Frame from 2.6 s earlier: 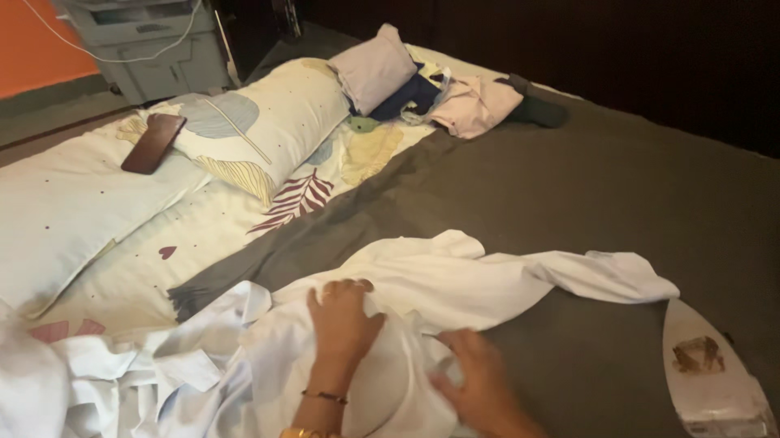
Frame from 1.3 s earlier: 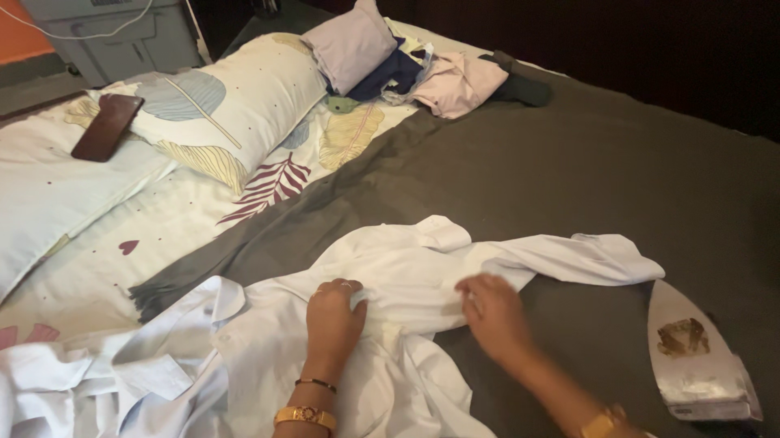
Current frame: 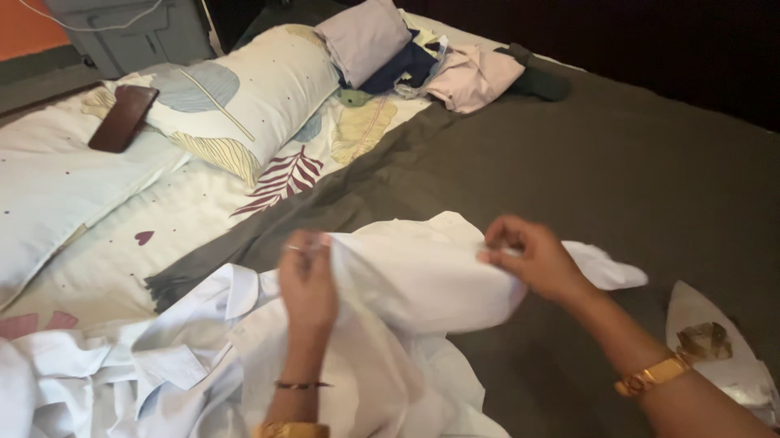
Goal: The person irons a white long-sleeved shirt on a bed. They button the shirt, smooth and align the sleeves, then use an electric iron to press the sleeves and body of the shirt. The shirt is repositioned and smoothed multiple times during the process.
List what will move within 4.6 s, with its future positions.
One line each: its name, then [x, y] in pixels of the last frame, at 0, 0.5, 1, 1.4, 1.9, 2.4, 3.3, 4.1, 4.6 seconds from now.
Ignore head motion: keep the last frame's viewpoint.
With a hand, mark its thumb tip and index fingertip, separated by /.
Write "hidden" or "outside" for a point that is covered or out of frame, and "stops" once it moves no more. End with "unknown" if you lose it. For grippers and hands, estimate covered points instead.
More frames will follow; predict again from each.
white long-sleeved shirt: [360, 335] [352, 357] [386, 335] [355, 345] [235, 323] [329, 343] [350, 326] [348, 304] [347, 313]
left hand: [324, 238]/[325, 242] [233, 250]/[239, 250] [400, 278]/[404, 271] [316, 333]/[319, 329] [55, 203]/[66, 208] [405, 318]/[411, 311] [366, 269]/[367, 266] [365, 251]/[363, 252] [368, 252]/[366, 255]
right hand: [482, 253]/[488, 246] [556, 269]/[552, 260] outside [657, 245]/[641, 242] [501, 285]/[494, 274] [778, 280]/[761, 276] [759, 254]/[760, 253] [416, 324]/[413, 308] [405, 387]/[403, 373]

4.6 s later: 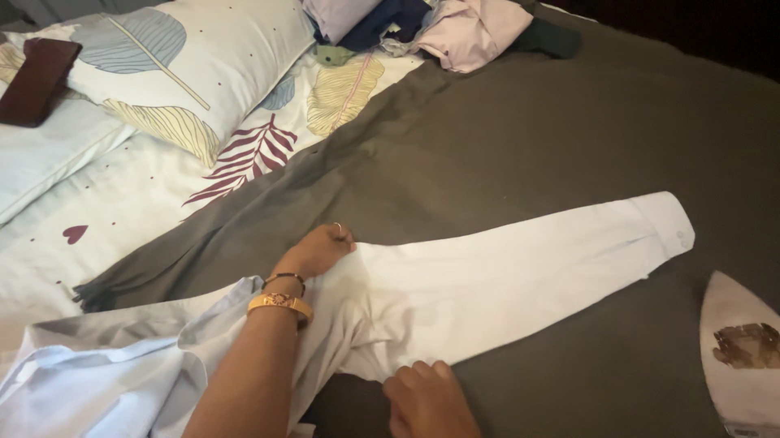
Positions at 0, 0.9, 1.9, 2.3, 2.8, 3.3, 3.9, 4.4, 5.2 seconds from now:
white long-sleeved shirt: [329, 322] [329, 325] [331, 328] [330, 329] [327, 340] [322, 321] [271, 340] [247, 360] [239, 362]
electric iron: [746, 359] [746, 359] [746, 359] [746, 359] [746, 359] [746, 359] [712, 343] [534, 312] [446, 351]
left hand: [353, 247]/[352, 249] [352, 251]/[350, 254] [352, 253]/[352, 254] [351, 254]/[352, 254] [349, 258]/[352, 258] [337, 251]/[335, 251] [329, 376]/[339, 345] [347, 370]/[318, 324] [323, 336]/[327, 291]
right hand: [397, 411]/[395, 396] [368, 394]/[373, 378] [362, 378]/[367, 371] [358, 378]/[357, 365] outside/[332, 428] [504, 352]/[506, 318] [742, 338]/[744, 358] [534, 294]/[534, 270] [433, 345]/[427, 321]

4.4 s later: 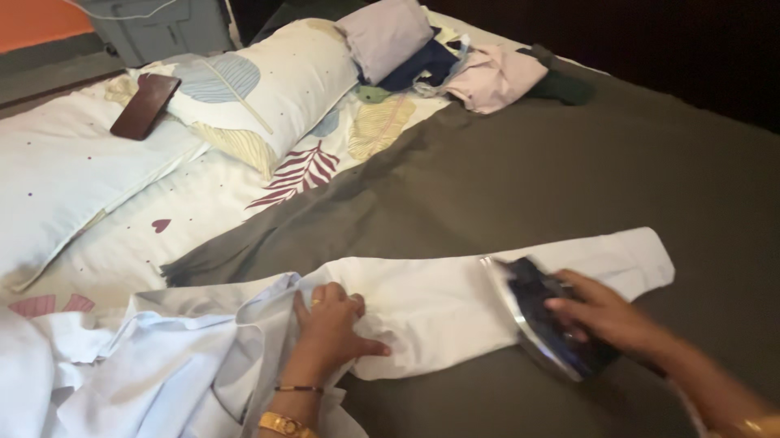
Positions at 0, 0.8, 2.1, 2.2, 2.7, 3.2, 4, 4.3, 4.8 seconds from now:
white long-sleeved shirt: [299, 338] [286, 344] [295, 358] [299, 354] [291, 359] [278, 361] [280, 358] [279, 354] [278, 348]
electric iron: [548, 319] [468, 345] [492, 356] [489, 353] [437, 374] [432, 375] [430, 317] [428, 321] [411, 302]
left hand: [382, 356]/[358, 315] [360, 328]/[364, 290] [367, 361]/[371, 361] [367, 365]/[374, 367] [359, 354]/[353, 333] [358, 320]/[364, 306] [328, 271]/[328, 265] [323, 259]/[324, 260] [317, 254]/[322, 259]
right hand: [549, 301]/[550, 283] [460, 336]/[453, 318] [479, 341]/[482, 332] [479, 344]/[482, 336] [410, 377]/[412, 353] [421, 377]/[419, 352] [413, 302]/[426, 289] [405, 296]/[419, 294] [390, 268]/[406, 275]

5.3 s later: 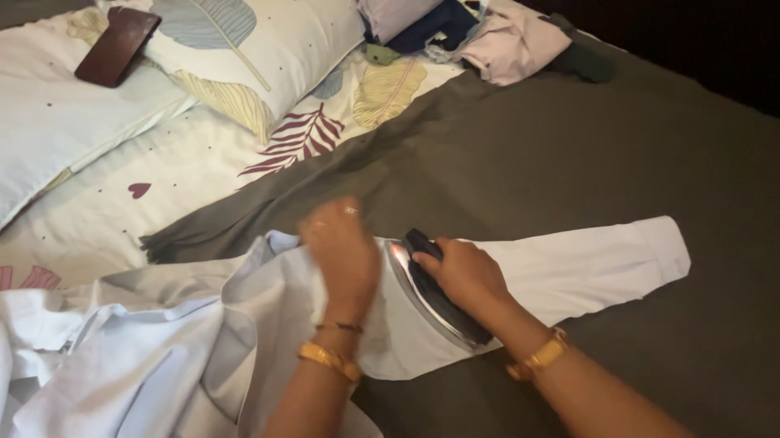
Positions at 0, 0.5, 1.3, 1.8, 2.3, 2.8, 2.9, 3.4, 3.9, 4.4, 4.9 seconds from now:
white long-sleeved shirt: [280, 331] [330, 305] [360, 300] [360, 300] [374, 295] [374, 305] [371, 306] [344, 208] [395, 318] [374, 312] [335, 315]
electric iron: [441, 292] [598, 268] [693, 270] [715, 276] [761, 328] [761, 328] [761, 328] [761, 328] [761, 328] [761, 328] [554, 338]
left hand: [359, 227]/[351, 202] [447, 284]/[430, 247] [469, 301]/[448, 254] [509, 332]/[503, 287] [380, 245]/[384, 228] [354, 247]/[359, 241] [344, 245]/[344, 240] [342, 194]/[324, 188] [456, 375]/[456, 371] [443, 384]/[444, 368] [416, 348]/[417, 351]
right hand: [415, 255]/[436, 251] [565, 231]/[580, 242] [646, 231]/[658, 253] [672, 235]/[677, 260] [766, 243]/[747, 247] [637, 226]/[626, 213] [638, 231]/[632, 228] [641, 154]/[636, 157] [685, 238]/[683, 237] [728, 324]/[719, 334] [529, 302]/[536, 293]

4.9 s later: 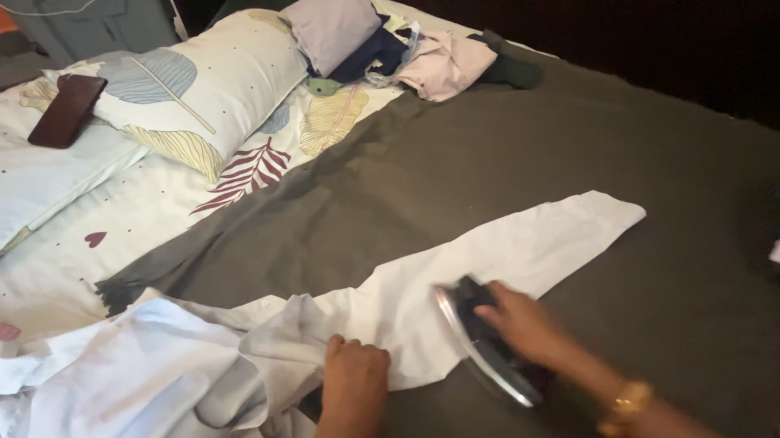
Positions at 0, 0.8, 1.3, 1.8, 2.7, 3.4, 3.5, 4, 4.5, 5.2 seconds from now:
white long-sleeved shirt: [299, 347] [281, 355] [276, 362] [280, 353] [353, 337] [353, 337] [353, 337] [311, 341] [313, 369] [381, 231]
electric iron: [490, 341] [415, 398] [405, 355] [406, 309] [581, 252] [669, 284] [686, 305] [758, 340] stops
left hand: [378, 368]/[381, 371] [341, 315]/[340, 301] [329, 308]/[325, 285] [336, 313]/[327, 276] [464, 357]/[443, 301] [473, 369]/[447, 302] [474, 384]/[453, 314] [416, 345]/[419, 331] [452, 302]/[453, 291] unknown
right hand: [480, 309]/[489, 299] [424, 380]/[426, 358] [404, 317]/[417, 308] [391, 269]/[408, 255] [569, 220]/[584, 220] [679, 248]/[684, 269] [706, 271]/[700, 292] [642, 315]/[644, 296] [561, 295]/[561, 284] [536, 324]/[522, 283]

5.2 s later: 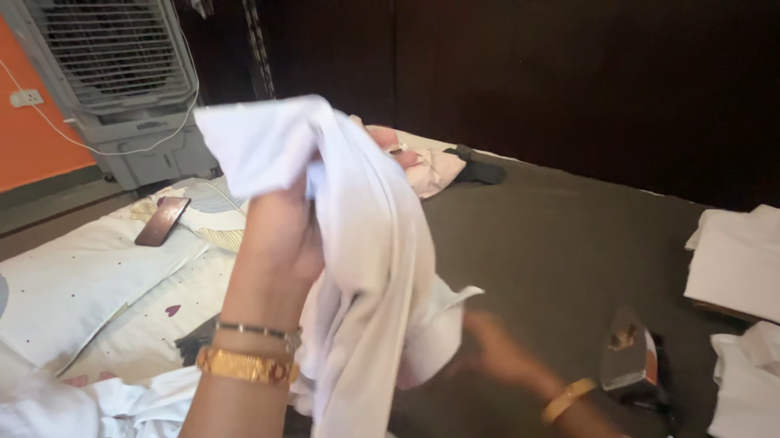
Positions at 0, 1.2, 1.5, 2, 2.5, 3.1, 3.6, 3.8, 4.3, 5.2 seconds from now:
white long-sleeved shirt: [366, 274] [447, 378] [463, 363] [498, 315] [510, 268] [512, 245] [480, 244] [509, 216] [526, 228] [478, 232]
left hand: [317, 122]/[382, 137] [367, 340]/[363, 328] [387, 338]/[389, 329] [434, 306]/[429, 275] [351, 193]/[353, 177] [309, 141]/[287, 125] outside/[187, 11] [300, 97]/outside [281, 104]/[281, 99] outside
right hand: [483, 347]/[473, 320] [506, 308]/[501, 317] [518, 268]/[506, 276] [494, 205]/[480, 232] [657, 169]/[635, 129] outside/[692, 21] [708, 100]/[681, 98] [729, 5]/[726, 18] outside/[734, 1] [663, 112]/[663, 85]

